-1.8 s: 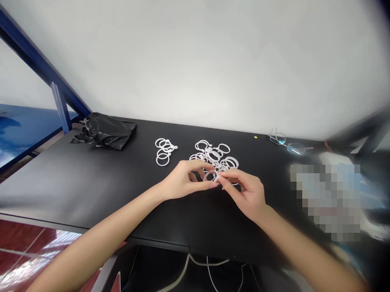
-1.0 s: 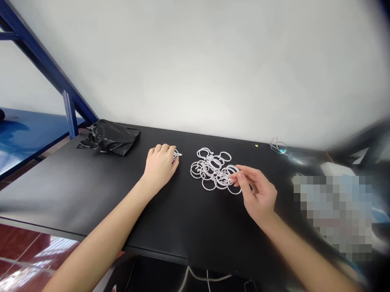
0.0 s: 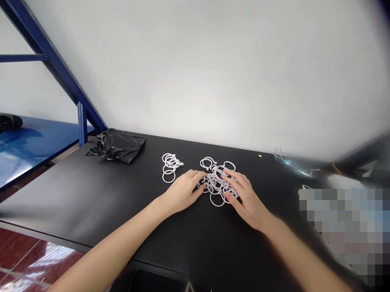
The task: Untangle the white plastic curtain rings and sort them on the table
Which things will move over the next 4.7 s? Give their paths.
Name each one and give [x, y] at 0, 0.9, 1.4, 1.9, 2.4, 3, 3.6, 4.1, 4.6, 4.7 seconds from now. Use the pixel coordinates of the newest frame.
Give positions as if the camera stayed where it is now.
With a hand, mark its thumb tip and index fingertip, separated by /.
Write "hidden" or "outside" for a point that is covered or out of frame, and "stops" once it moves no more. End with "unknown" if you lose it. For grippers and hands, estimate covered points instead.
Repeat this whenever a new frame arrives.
white plastic curtain ring: [229, 166] [239, 172] [238, 172] [217, 187] [217, 190] [203, 180] [175, 163] [176, 163] hidden hidden
white plastic curtain ring: hidden hidden hidden hidden hidden [228, 172] [228, 172] [231, 170] [211, 187] [211, 187]
left hand: [204, 184]/[209, 175] [211, 183]/[211, 170] [213, 189]/[216, 170] [221, 195]/[223, 178] [221, 201]/[224, 184] [206, 180]/[210, 167] [176, 164]/[174, 160] [183, 162]/[182, 156] [219, 192]/[224, 178] [217, 190]/[223, 180]
right hand: [225, 193]/[219, 177] [243, 178]/[239, 175] [237, 181]/[238, 178] [224, 197]/[226, 190] [230, 195]/[224, 192] [234, 185]/[229, 179] [233, 181]/[227, 178] [234, 181]/[226, 177] [236, 209]/[215, 189] [234, 205]/[215, 189]

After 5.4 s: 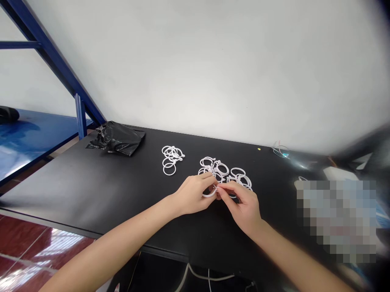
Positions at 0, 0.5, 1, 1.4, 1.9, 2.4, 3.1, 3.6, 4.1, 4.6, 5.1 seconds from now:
white plastic curtain ring: [210, 190] [212, 188] [215, 182] [214, 182] [184, 157] [183, 171] stops
white plastic curtain ring: hidden hidden hidden hidden hidden [229, 162] [216, 179] [219, 180] [217, 179] [179, 158] [184, 161]
left hand: [217, 191]/[216, 192] [216, 183]/[211, 195] [215, 175]/[209, 192] [214, 179]/[207, 194] [191, 156]/[187, 157] [186, 156]/[182, 155] [218, 177]/[224, 175] [221, 183]/[230, 180] [218, 179]/[226, 177] [182, 161]/[182, 156] [186, 167]/[186, 162]
right hand: [221, 189]/[217, 190] [219, 185]/[216, 183] [219, 186]/[217, 185] [218, 186]/[215, 187] [227, 179]/[225, 176] [227, 180]/[222, 172] [219, 198]/[214, 192] [226, 180]/[223, 179] [226, 179]/[224, 176] [234, 174]/[233, 172] [235, 172]/[234, 172]

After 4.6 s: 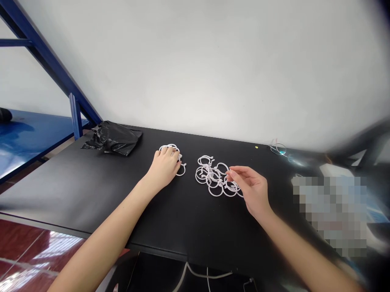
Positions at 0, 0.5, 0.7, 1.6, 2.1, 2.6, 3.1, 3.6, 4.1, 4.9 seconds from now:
white plastic curtain ring: hidden hidden hidden hidden [222, 168] [223, 169] [232, 163] [216, 183] [216, 185] [171, 152]
left hand: [179, 160]/[179, 156] [183, 166]/[184, 161] [180, 165]/[180, 163] [177, 156]/[170, 163] [200, 172]/[201, 165] [205, 183]/[208, 172] [209, 187]/[213, 174] [217, 192]/[223, 171] [221, 195]/[224, 188] [175, 153]/[173, 148]
right hand: [230, 172]/[230, 170] [232, 171]/[231, 170] [233, 170]/[231, 170] [239, 167]/[236, 167] [224, 178]/[220, 175] [223, 178]/[219, 178] [232, 171]/[231, 170] [222, 184]/[217, 178] [224, 183]/[215, 180] [203, 180]/[205, 172]

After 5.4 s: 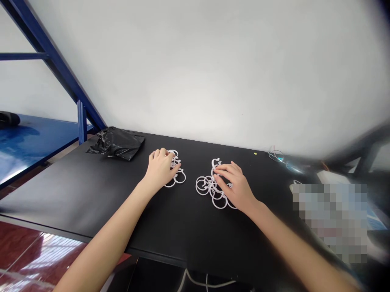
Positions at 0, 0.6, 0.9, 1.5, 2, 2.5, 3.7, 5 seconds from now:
white plastic curtain ring: [216, 165] [217, 170] [224, 168] [221, 169] [211, 182] [207, 186] [207, 185] [177, 166]
white plastic curtain ring: hidden hidden hidden hidden hidden [211, 178] [211, 178] [219, 173]
left hand: [179, 163]/[176, 158] [205, 176]/[209, 172] [190, 175]/[197, 177] [206, 181]/[214, 173] [209, 174]/[211, 183] [210, 179]/[215, 183] [208, 178]/[209, 187] [185, 167]/[181, 164]
right hand: [215, 177]/[212, 176] [219, 188]/[212, 183] [227, 184]/[219, 178] [222, 187]/[214, 183] [223, 185]/[219, 176] [220, 187]/[217, 182] [216, 186]/[213, 186] [220, 182]/[214, 182]

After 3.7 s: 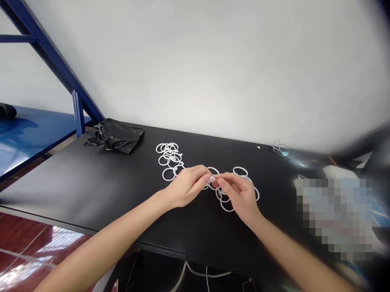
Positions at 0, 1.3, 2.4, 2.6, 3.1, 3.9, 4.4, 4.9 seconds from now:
white plastic curtain ring: [208, 180] [177, 159] hidden hidden hidden hidden hidden hidden
white plastic curtain ring: [213, 173] [221, 168] [213, 183] [213, 182] [210, 181] [175, 153] [188, 159] [187, 159]
left hand: [209, 173]/[210, 181] [185, 161]/[181, 157] [212, 192]/[222, 175] [219, 196]/[224, 175] [217, 189]/[221, 177] [177, 155]/[173, 152] [189, 159]/[189, 156] [191, 167]/[191, 163]
right hand: [217, 180]/[214, 180] [221, 176]/[215, 176] [223, 185]/[220, 183] [223, 184]/[220, 182] [222, 183]/[220, 180] [207, 193]/[201, 187] [208, 192]/[202, 186] [209, 189]/[205, 193]

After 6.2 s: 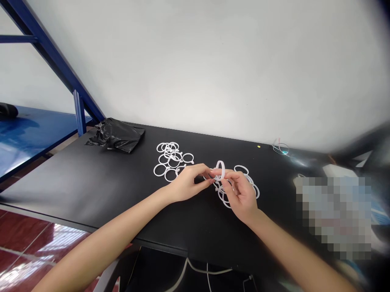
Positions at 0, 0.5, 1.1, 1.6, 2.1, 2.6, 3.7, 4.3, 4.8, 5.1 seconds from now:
white plastic curtain ring: [220, 170] [218, 184] [213, 167] [209, 172] [208, 171] [182, 151] hidden hidden hidden hidden
white plastic curtain ring: hidden [210, 174] [210, 174] [210, 174] [210, 174] [210, 174] [207, 179] [210, 184] hidden hidden
left hand: [213, 180]/[216, 179] [215, 184]/[220, 166] [214, 177]/[213, 160] [215, 180]/[216, 165] [214, 176]/[212, 170] [186, 153]/[183, 143] [212, 168]/[215, 176] [213, 183]/[212, 186] [207, 173]/[202, 180] [190, 157]/[183, 162]
right hand: [224, 181]/[221, 180] [224, 170]/[224, 175] [220, 177]/[222, 170] [219, 179]/[218, 178] [221, 179]/[216, 176] [211, 185]/[206, 184] [214, 185]/[209, 180] [214, 189]/[211, 190] [221, 180]/[219, 177] [235, 168]/[237, 168]

